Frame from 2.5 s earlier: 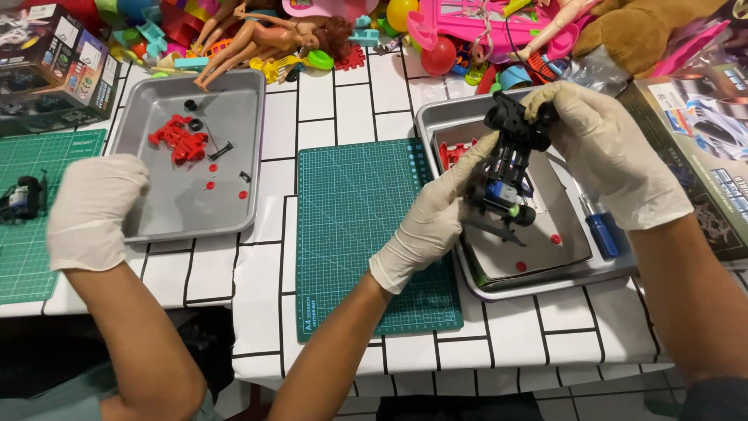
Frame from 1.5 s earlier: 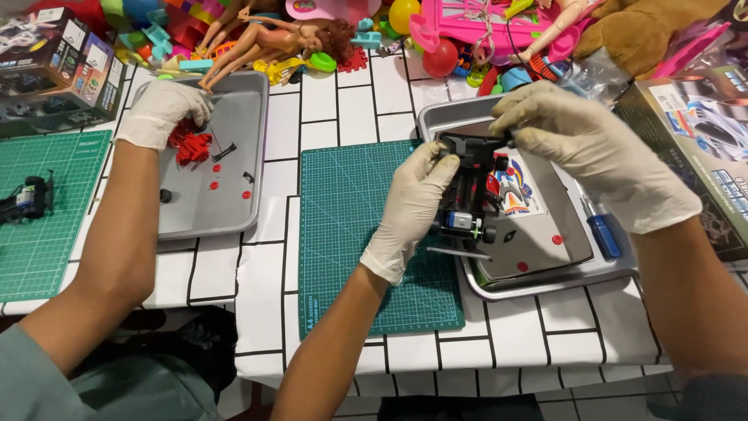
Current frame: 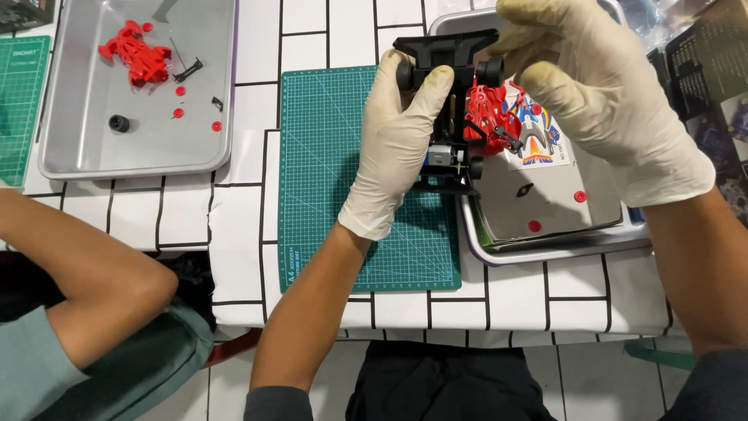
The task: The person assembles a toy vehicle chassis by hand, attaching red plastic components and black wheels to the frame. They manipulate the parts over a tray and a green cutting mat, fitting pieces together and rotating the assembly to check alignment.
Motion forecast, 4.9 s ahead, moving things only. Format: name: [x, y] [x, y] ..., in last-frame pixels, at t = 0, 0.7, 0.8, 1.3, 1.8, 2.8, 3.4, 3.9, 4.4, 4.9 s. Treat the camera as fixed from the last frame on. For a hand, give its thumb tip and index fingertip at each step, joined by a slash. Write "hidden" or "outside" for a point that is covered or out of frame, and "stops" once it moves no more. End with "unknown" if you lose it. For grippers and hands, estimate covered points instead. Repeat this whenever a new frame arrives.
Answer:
black toy car chassis: [445, 115] [471, 136] [473, 137] [474, 136] [474, 137] [460, 124] [458, 117] [494, 87] [477, 91] [479, 99]
left hand: [445, 70]/[429, 61] [474, 98]/[474, 69] [475, 101]/[476, 76] [477, 99]/[473, 71] [478, 106]/[478, 84] [466, 99]/[450, 72] [462, 89]/[445, 61] [486, 108]/[487, 90] [469, 94]/[475, 104] [472, 99]/[479, 100]
right hand: [529, 85]/[507, 18] [525, 118]/[494, 117] [520, 123]/[491, 117] [534, 121]/[489, 116] [516, 136]/[503, 143] [517, 94]/[520, 90] [513, 91]/[505, 79] [550, 40]/[534, 48] [515, 77]/[513, 12] [513, 62]/outside

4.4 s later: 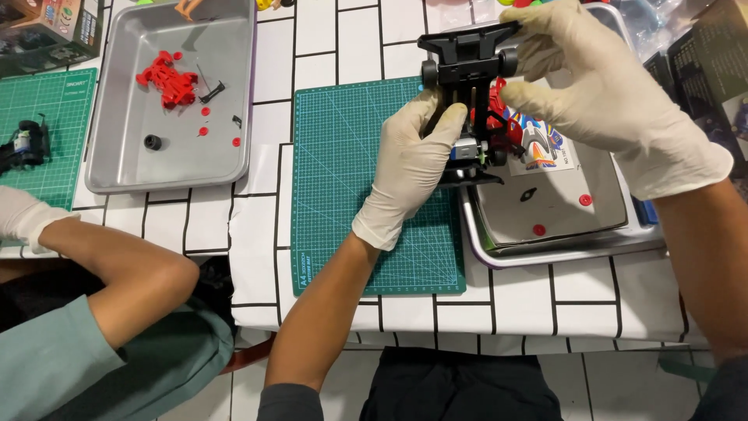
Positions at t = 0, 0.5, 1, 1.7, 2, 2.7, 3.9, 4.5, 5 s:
black toy car chassis: [470, 103] [472, 110] [475, 128] [478, 130] [477, 131] [486, 130] [489, 127] [483, 121] [462, 112]
left hand: [461, 106]/[469, 116] [465, 111]/[473, 112] [475, 123]/[480, 122] [477, 121]/[478, 128] [479, 123]/[456, 145] [491, 116]/[494, 90] [484, 123]/[493, 97] [479, 116]/[487, 97] [450, 104]/[433, 129]
right hand: [504, 89]/[500, 30] [500, 76]/[532, 17] [482, 96]/[487, 56] [492, 79]/[486, 78] [496, 83]/[496, 83] [499, 78]/[510, 83] [529, 81]/[509, 71] [544, 43]/[529, 43] [510, 72]/[513, 69]

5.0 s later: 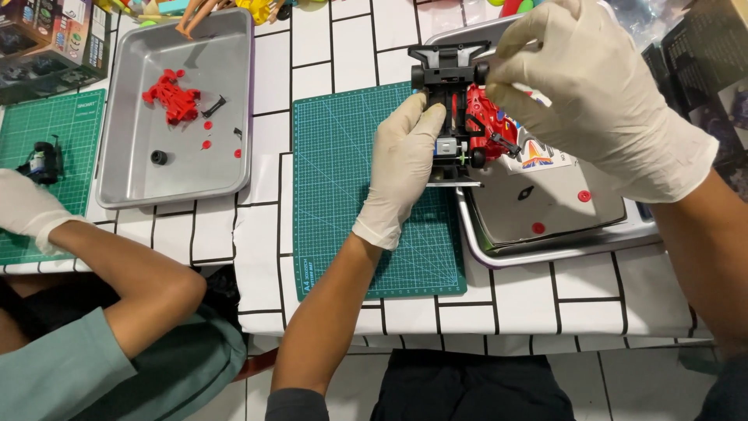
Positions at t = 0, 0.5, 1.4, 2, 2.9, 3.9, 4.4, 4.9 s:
black toy car chassis: [451, 115] [464, 123] [471, 121] [465, 107] [469, 111] [458, 111] stops
left hand: [440, 106]/[423, 132] [455, 120]/[455, 130] [456, 120]/[434, 63] [449, 117]/[411, 44] [452, 120]/[425, 50] [442, 110]/[404, 52] stops
right hand: [497, 72]/[500, 69] [479, 87]/[478, 57] [497, 76]/[483, 64] [499, 70]/[479, 54] [487, 69]/[489, 55] [498, 72]/[491, 49] [498, 69]/[493, 46] [496, 71]/[496, 35]

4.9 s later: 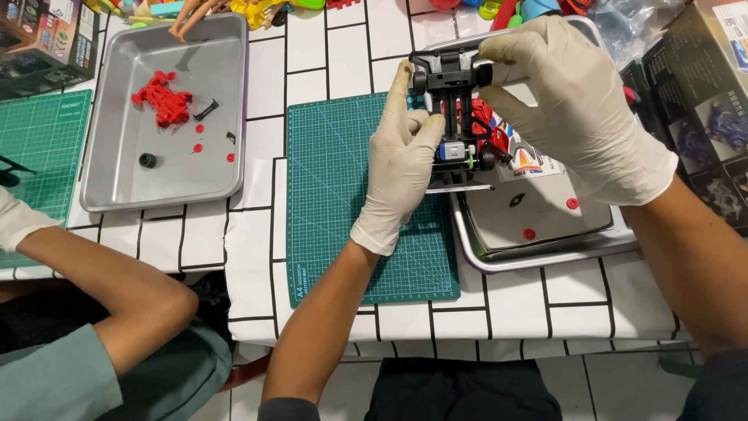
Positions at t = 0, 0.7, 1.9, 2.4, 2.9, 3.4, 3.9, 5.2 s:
black toy car chassis: [453, 118] [448, 117] [465, 130] [467, 131] [461, 126] [462, 126] [462, 128] [467, 131]
left hand: [436, 116]/[400, 64] [429, 114]/[394, 62] [455, 130]/[427, 73] [458, 133]/[428, 75] [449, 126]/[417, 70] [450, 127]/[419, 73] [449, 124]/[419, 73] [456, 129]/[427, 77]
right hand: [490, 83]/[492, 48] [492, 61]/[491, 55] [472, 103]/[477, 70] [484, 79]/[485, 82] [491, 76]/[484, 79] [491, 78]/[478, 79] [488, 83]/[475, 82] [486, 92]/[477, 73]

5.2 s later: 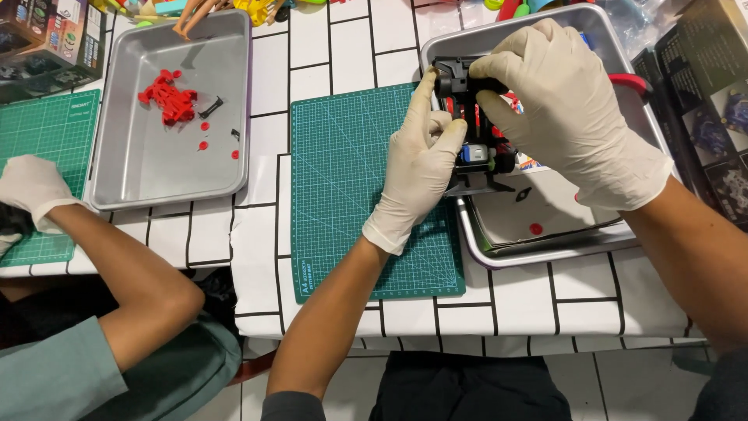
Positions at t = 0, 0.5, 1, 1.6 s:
black toy car chassis: [470, 124] [434, 97] [434, 98] [461, 111]
left hand: [458, 122]/[429, 69] [424, 105]/[385, 63] [424, 107]/[386, 57] [444, 113]/[445, 79]
right hand: [489, 84]/[480, 63] [515, 122]/[518, 110] [513, 146]/[523, 149] [513, 92]/[521, 96]

